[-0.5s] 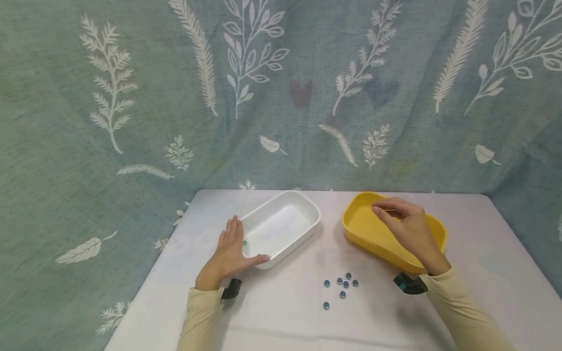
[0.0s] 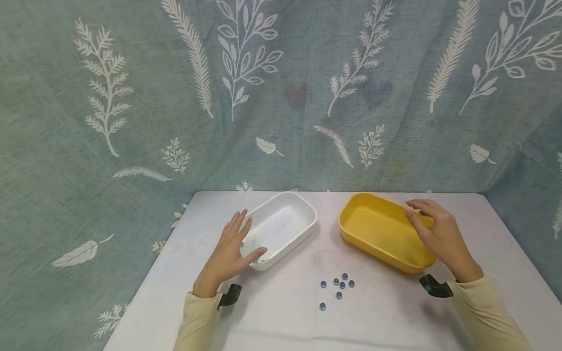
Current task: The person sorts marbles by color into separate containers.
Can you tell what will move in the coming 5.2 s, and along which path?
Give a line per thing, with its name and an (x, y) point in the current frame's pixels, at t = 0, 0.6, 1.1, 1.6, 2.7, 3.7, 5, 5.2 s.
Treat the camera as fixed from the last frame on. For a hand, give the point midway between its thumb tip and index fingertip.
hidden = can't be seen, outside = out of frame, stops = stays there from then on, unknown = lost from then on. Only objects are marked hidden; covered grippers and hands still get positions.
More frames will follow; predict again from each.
blue glass marble: (322, 306) (322, 306) (322, 306) (322, 306) (326, 305) (330, 283) (352, 229) (361, 226)
left hand: (248, 233) (278, 247) (287, 256) (294, 262) (317, 305) (322, 284) (344, 231) (351, 228)
right hand: (393, 208) (404, 220) (407, 227) stops

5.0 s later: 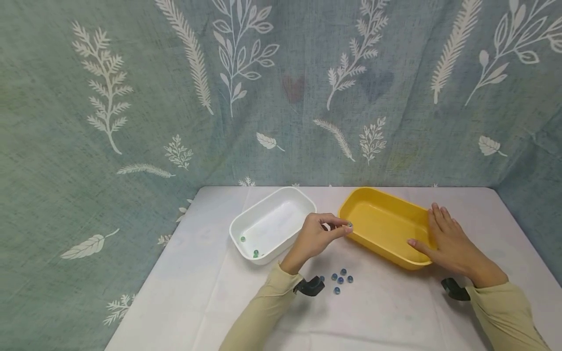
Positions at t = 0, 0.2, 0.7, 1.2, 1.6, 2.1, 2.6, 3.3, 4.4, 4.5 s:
blue glass marble: (350, 225) (358, 223) (374, 219) (381, 222) (382, 223) (377, 223) (375, 230) hidden hidden hidden
left hand: (340, 228) (348, 224) (363, 220) (369, 222) (369, 223) (366, 217) (361, 216) (333, 232) (310, 273) (310, 276)

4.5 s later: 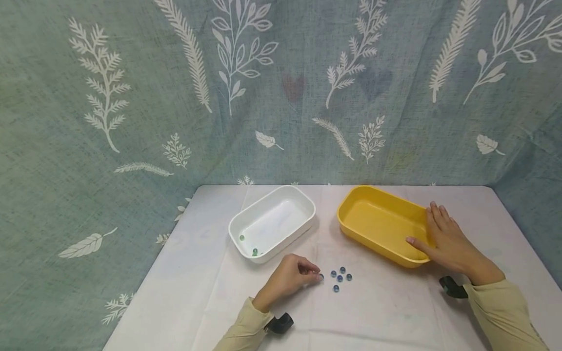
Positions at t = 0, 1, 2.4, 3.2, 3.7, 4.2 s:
blue glass marble: (321, 277) (321, 270) (343, 224) (361, 216) (368, 217) (374, 221)
left hand: (309, 274) (311, 269) (333, 225) (352, 217) (359, 218) (364, 220)

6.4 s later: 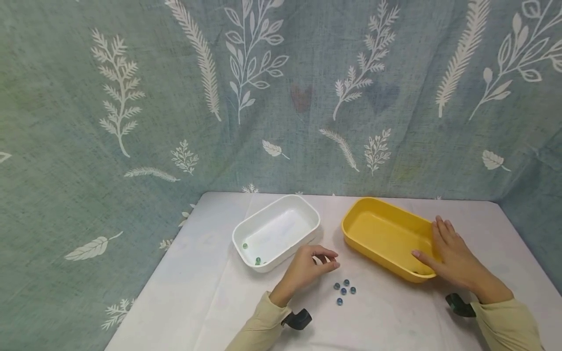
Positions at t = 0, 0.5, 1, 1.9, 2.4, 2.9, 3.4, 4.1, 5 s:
blue glass marble: (336, 286) (336, 286) (336, 286) (338, 287) (334, 278) (335, 261) (345, 245) (367, 229) (386, 221)
left hand: (327, 260) (326, 277) (327, 284) (328, 286) (324, 277) (324, 260) (333, 246) (352, 230) (367, 219)

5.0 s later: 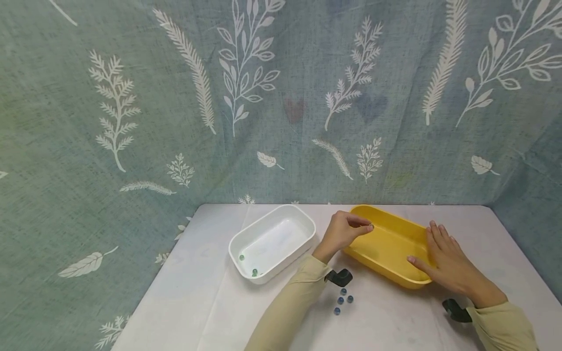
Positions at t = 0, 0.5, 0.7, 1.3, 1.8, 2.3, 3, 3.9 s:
blue glass marble: (371, 226) (372, 227) (371, 228) (392, 235) stops
left hand: (361, 226) (362, 227) (361, 228) (357, 225) (350, 223) (341, 230) (325, 260) (322, 298)

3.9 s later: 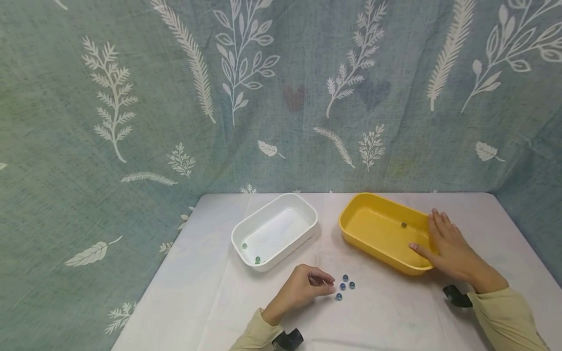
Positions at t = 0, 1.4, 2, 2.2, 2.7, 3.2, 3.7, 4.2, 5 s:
blue glass marble: (339, 296) (336, 289) (337, 268) (338, 260) (348, 235) (357, 222) (365, 218) (369, 217) (373, 227)
left hand: (324, 286) (326, 288) (327, 268) (328, 260) (337, 235) (347, 222) (355, 217) (359, 218) (361, 221)

